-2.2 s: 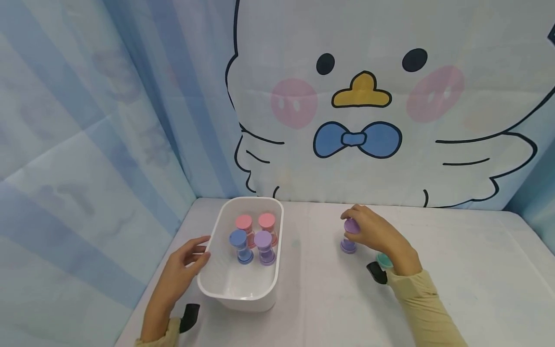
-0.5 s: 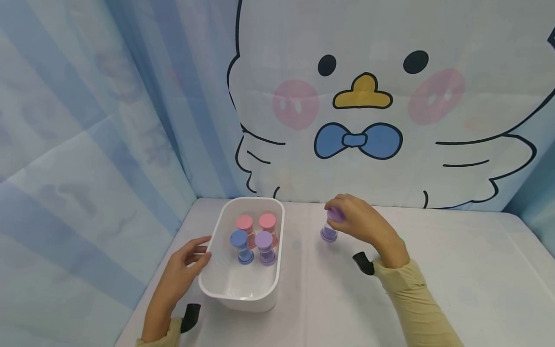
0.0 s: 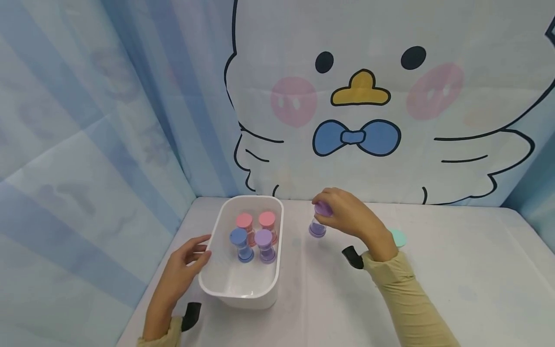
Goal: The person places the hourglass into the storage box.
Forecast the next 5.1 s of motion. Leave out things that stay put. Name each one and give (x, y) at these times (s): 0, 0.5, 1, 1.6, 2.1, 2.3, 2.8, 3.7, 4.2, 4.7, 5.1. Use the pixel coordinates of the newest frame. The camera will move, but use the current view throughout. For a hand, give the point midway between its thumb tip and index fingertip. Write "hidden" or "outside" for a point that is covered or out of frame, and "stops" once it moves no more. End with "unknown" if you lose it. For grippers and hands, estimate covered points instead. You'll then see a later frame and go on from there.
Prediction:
purple hourglass: (320, 220) (310, 215) (303, 213) (293, 210) (277, 213) (270, 216) (254, 227) (240, 244) (236, 251) (235, 257) (235, 260)
right hand: (317, 210) (306, 206) (299, 205) (286, 202) (271, 205) (263, 208) (247, 219) (234, 234) (229, 241) (227, 248) (229, 252)

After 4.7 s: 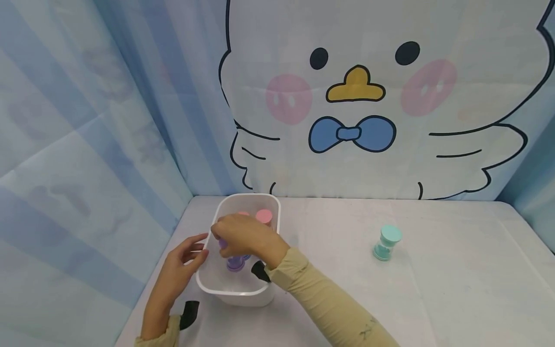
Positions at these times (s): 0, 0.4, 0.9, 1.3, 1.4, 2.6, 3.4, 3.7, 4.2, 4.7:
right hand: (224, 246) (226, 250) (226, 257) (227, 259) (226, 259) (225, 245) (249, 238) (257, 236) (274, 231) (293, 229)

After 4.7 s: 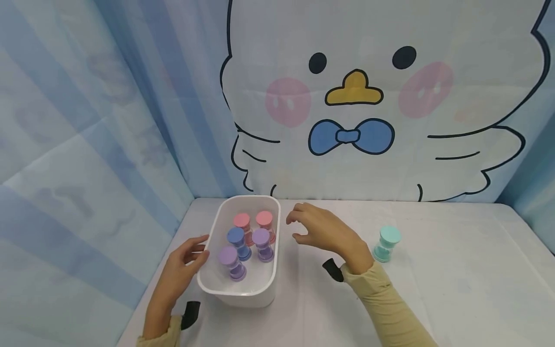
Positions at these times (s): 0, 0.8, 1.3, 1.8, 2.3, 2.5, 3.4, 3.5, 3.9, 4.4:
mint green hourglass: (386, 244) (386, 244) (386, 244) (386, 244) (386, 244) (386, 244) (384, 243) (383, 241) (375, 238) (361, 232)
right hand: (293, 230) (329, 231) (348, 233) (363, 234) (372, 236) (376, 236) (378, 234) (377, 232) (370, 227) (357, 224)

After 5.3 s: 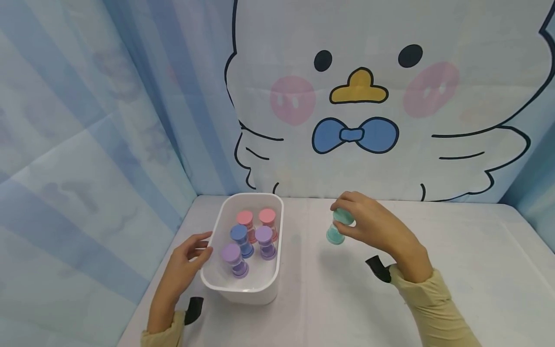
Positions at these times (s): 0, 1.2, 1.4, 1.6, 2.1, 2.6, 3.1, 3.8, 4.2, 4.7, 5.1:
mint green hourglass: (339, 226) (310, 220) (304, 219) (299, 219) (285, 221) (275, 226) (265, 229) (260, 242) (259, 246) (260, 251) (259, 255)
right hand: (335, 219) (304, 214) (298, 212) (291, 212) (280, 216) (270, 218) (259, 222) (253, 235) (252, 238) (254, 245) (252, 250)

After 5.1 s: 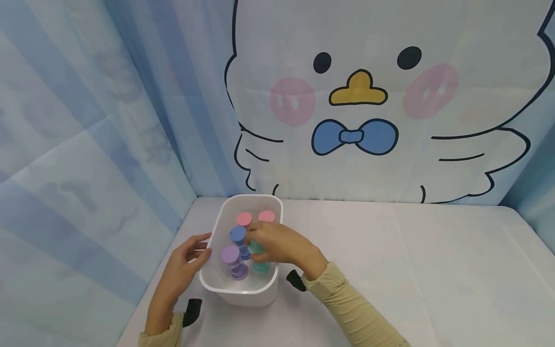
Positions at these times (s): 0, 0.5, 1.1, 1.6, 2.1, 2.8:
left hand: (215, 240) (215, 240) (215, 239) (211, 234) (222, 226) (270, 228)
right hand: (252, 252) (253, 256) (251, 257) (260, 248) (280, 237) (325, 231)

